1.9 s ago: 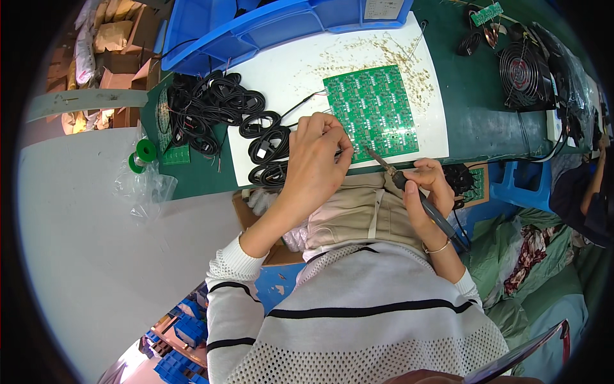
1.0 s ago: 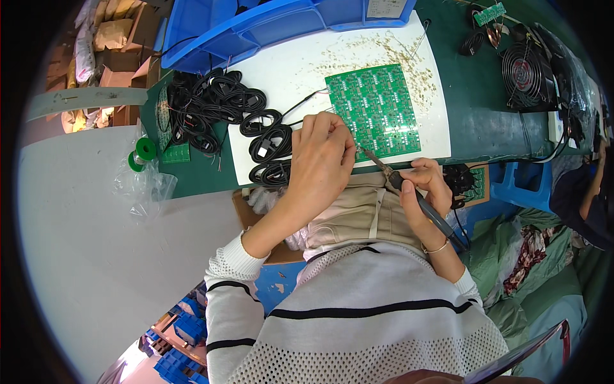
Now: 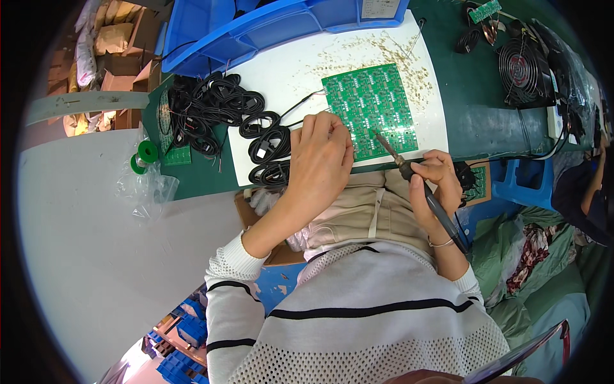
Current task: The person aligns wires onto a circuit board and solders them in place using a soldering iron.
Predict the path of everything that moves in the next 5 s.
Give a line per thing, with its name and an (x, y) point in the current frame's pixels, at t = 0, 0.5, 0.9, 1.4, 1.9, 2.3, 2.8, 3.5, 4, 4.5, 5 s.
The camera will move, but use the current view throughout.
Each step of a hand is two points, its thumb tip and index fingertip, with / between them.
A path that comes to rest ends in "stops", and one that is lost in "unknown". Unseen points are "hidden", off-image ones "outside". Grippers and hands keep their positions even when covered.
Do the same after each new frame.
soldering iron: (423, 189) (414, 168) (412, 161) (414, 153) (414, 158) (416, 155) (414, 154) (396, 138) (390, 139) (390, 130) (383, 129)
coiled black cable: (272, 173) (275, 172) (275, 170) (252, 168) stops
coiled black cable: hidden hidden hidden hidden hidden hidden hidden hidden (282, 117) (278, 106) (287, 99)
right hand: (411, 174)/(414, 169) (399, 155)/(404, 143) (396, 149)/(403, 136) (398, 140)/(405, 130) (404, 147)/(404, 139) (411, 147)/(412, 136) (407, 143)/(408, 136) (375, 131)/(376, 119) (360, 137)/(368, 135) (368, 129)/(369, 117) (358, 128)/(364, 122)

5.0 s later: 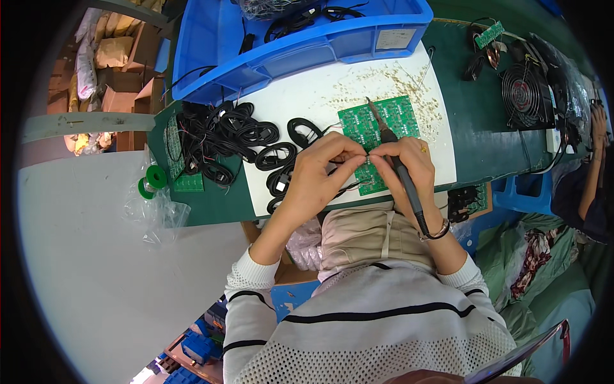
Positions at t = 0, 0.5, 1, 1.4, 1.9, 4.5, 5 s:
soldering iron: (397, 161) (396, 159) (397, 165) (398, 162) (428, 164) (433, 178) (421, 182)
coiled black cable: (304, 132) (305, 132) (305, 132) (305, 133) (294, 126) stops
left hand: (360, 159)/(359, 153) (358, 155)/(359, 154) (357, 156)/(358, 153) (359, 154)/(358, 154) (345, 146)/(341, 145) (350, 144)/(346, 142) (352, 144)/(350, 140)
right hand: (374, 160)/(379, 155) (372, 158)/(378, 153) (370, 160)/(378, 155) (371, 157)/(379, 153) (412, 149)/(420, 131) (420, 164)/(424, 159) (405, 169)/(409, 166)

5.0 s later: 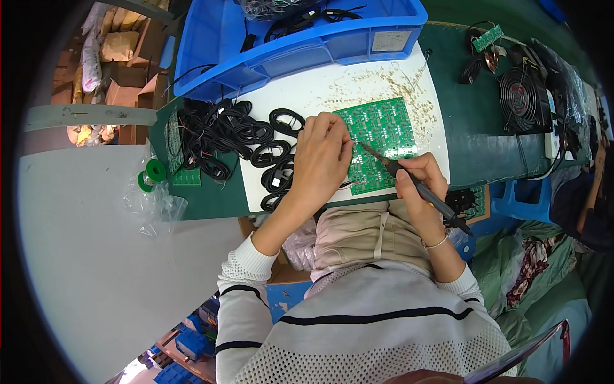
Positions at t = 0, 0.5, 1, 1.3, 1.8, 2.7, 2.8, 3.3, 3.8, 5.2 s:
soldering iron: (414, 183) (414, 184) (414, 189) (415, 186) (412, 184) (414, 186) (418, 185) (418, 183) (406, 170) (412, 184)
right hand: (399, 170)/(403, 167) (397, 171)/(399, 167) (399, 177)/(403, 169) (400, 175)/(405, 168) (396, 172)/(399, 167) (399, 176)/(404, 166) (403, 174)/(408, 164) (403, 172)/(407, 165) (387, 164)/(397, 146) (395, 175)/(399, 166)

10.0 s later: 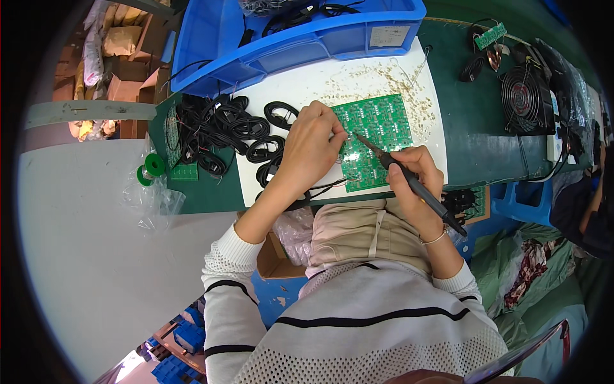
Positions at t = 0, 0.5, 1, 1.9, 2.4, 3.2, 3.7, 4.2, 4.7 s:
left hand: (341, 136)/(335, 132) (343, 136)/(335, 131) (343, 135)/(335, 131) (342, 135)/(334, 132) (341, 135)/(336, 130) (337, 148)/(343, 139) (340, 157)/(352, 143) (338, 154)/(348, 142) (299, 153)/(292, 154)
right hand: (391, 168)/(394, 160) (390, 168)/(393, 160) (388, 170)/(391, 161) (397, 169)/(402, 159) (400, 164)/(406, 155) stops

